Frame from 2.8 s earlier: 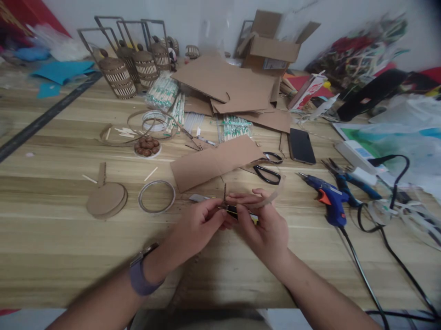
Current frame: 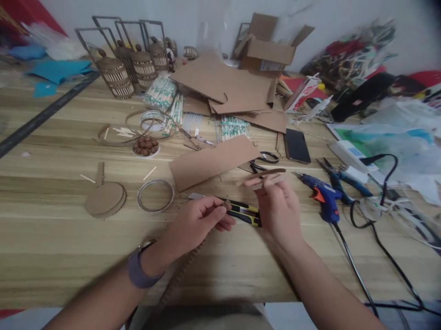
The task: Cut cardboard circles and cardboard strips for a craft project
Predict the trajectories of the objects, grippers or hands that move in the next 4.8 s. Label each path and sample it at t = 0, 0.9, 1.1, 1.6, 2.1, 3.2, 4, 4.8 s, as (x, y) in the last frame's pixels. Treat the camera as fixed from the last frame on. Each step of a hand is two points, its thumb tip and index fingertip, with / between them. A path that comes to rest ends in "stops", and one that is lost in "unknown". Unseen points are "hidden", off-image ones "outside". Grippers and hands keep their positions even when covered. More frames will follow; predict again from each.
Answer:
thin corrugated cardboard strip: (181, 273) (188, 259) (189, 254) (185, 252) (235, 144) (184, 199) (173, 198) (175, 198)
thin curled brown paper strip: (265, 175) (171, 112) (173, 126) stops
black scissors: (262, 161) (262, 161) (262, 161) (262, 161) (262, 161) (264, 173) (266, 220) (257, 220)
left hand: (232, 207)/(231, 213) (232, 200)/(223, 207) (227, 194)/(219, 204) (224, 202)/(231, 216) (209, 198)/(225, 191) (225, 204)/(218, 199) (223, 201)/(212, 193) (226, 207)/(211, 202)
right hand: (263, 181)/(259, 186) (174, 132)/(172, 124) (181, 152)/(178, 139) (235, 190)/(239, 196) (276, 170)/(292, 173) (268, 180)/(267, 165) (250, 240)/(252, 208) (240, 234)/(245, 220)

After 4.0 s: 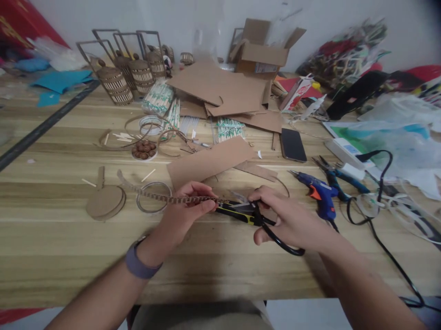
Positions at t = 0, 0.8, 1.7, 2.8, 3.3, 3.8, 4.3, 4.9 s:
thin corrugated cardboard strip: (169, 199) (175, 192) (168, 198) (164, 205) (210, 217) (186, 263) (177, 295) (179, 298)
black scissors: (260, 218) (251, 217) (233, 241) (262, 230) (294, 241) (250, 230) (243, 228) (242, 231)
left hand: (216, 201)/(207, 193) (220, 207)/(206, 202) (216, 202)/(197, 204) (241, 236)/(226, 233) (203, 184)/(204, 182) (225, 212)/(225, 208) (231, 223)/(231, 220) (231, 224)/(229, 221)
right hand: (244, 238)/(246, 207) (235, 233)/(240, 219) (221, 248)/(217, 227) (243, 227)/(252, 219) (272, 234)/(280, 227) (238, 232)/(240, 210) (233, 229)/(236, 212) (236, 229)/(237, 215)

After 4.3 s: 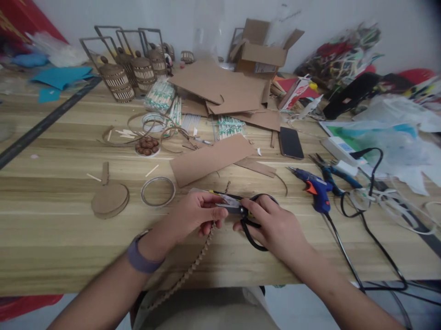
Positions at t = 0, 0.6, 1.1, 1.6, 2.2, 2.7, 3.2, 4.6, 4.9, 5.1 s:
thin corrugated cardboard strip: (195, 264) (195, 268) (162, 193) (141, 156) stops
black scissors: (247, 215) (247, 218) (270, 170) (273, 167) stops
yellow and black utility knife: (227, 197) (227, 197) (227, 197) (225, 200) (254, 196) (269, 191) hidden (265, 179) stops
wide rectangular cardboard piece: (212, 160) (212, 160) (212, 160) (212, 160) (219, 155) (215, 137) (247, 191) (234, 220) (230, 223) (230, 223)
narrow flat cardboard strip: (249, 165) (249, 165) (249, 165) (249, 165) (249, 165) (249, 165) (222, 153) (249, 150) (240, 174) (226, 210)
thin roll of tape: (158, 192) (158, 192) (158, 192) (158, 192) (158, 192) (158, 192) (158, 192) (158, 192) (153, 179) (144, 168)
left hand: (235, 212)/(234, 211) (235, 213)/(232, 213) (195, 161)/(195, 174) (173, 154)/(176, 155) (208, 179)/(207, 153) (206, 155)/(205, 138) (205, 220)/(217, 178) (193, 223)/(196, 199) (154, 189)/(160, 191) (154, 176)/(157, 172)
right hand: (235, 220)/(238, 205) (238, 220)/(239, 208) (272, 173)/(272, 165) (228, 211)/(224, 194) (258, 203)/(252, 194) (265, 180)/(263, 179) (242, 161)/(243, 155) (291, 154)/(292, 164) (285, 176)/(284, 185) (270, 211)/(263, 205)

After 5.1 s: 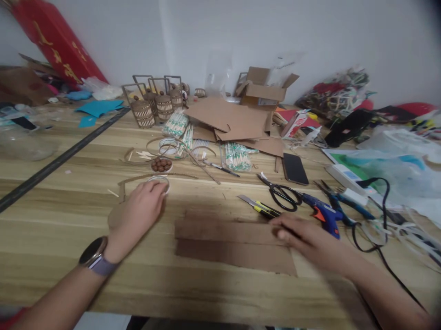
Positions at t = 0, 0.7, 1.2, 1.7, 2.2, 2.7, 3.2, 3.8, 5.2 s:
wide rectangular cardboard piece: (234, 249) (215, 224) (214, 224) (213, 223) (212, 215) stops
narrow flat cardboard strip: (231, 232) (216, 221) (216, 224) (215, 226) (213, 227) (214, 218) (211, 216) (208, 211) (207, 214)
left hand: (165, 194)/(168, 190) (182, 242)/(187, 209) (177, 237)/(180, 214) (163, 237)/(174, 232) (161, 245)/(171, 236) (164, 234)/(175, 227) (164, 234)/(176, 228) (153, 237)/(176, 230) (157, 242)/(177, 228)
right hand: (274, 237)/(268, 230) (242, 235)/(234, 214) (258, 231)/(249, 215) (261, 229)/(250, 221) (261, 235)/(251, 221) (261, 228)/(250, 215) stops

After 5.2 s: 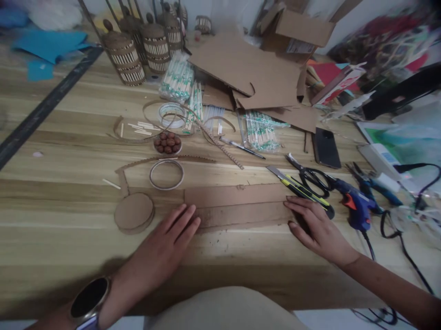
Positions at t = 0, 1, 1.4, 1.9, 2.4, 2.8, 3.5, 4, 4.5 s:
yellow and black utility knife: (302, 191) (302, 191) (302, 191) (302, 191) (305, 175) (313, 182) stops
narrow flat cardboard strip: (241, 215) (240, 213) (237, 212) (237, 207) (236, 207) (237, 209) stops
left hand: (177, 238)/(198, 221) (182, 231)/(197, 218) (188, 234)/(198, 217) (190, 220)/(192, 213) (193, 222)/(189, 210) (192, 222)/(190, 210) (192, 218)/(195, 207) stops
right hand: (290, 220)/(282, 204) (286, 220)/(282, 205) (273, 225)/(275, 201) (281, 211)/(272, 195) (289, 202)/(279, 184) (287, 215)/(276, 196) (289, 209)/(277, 192) stops

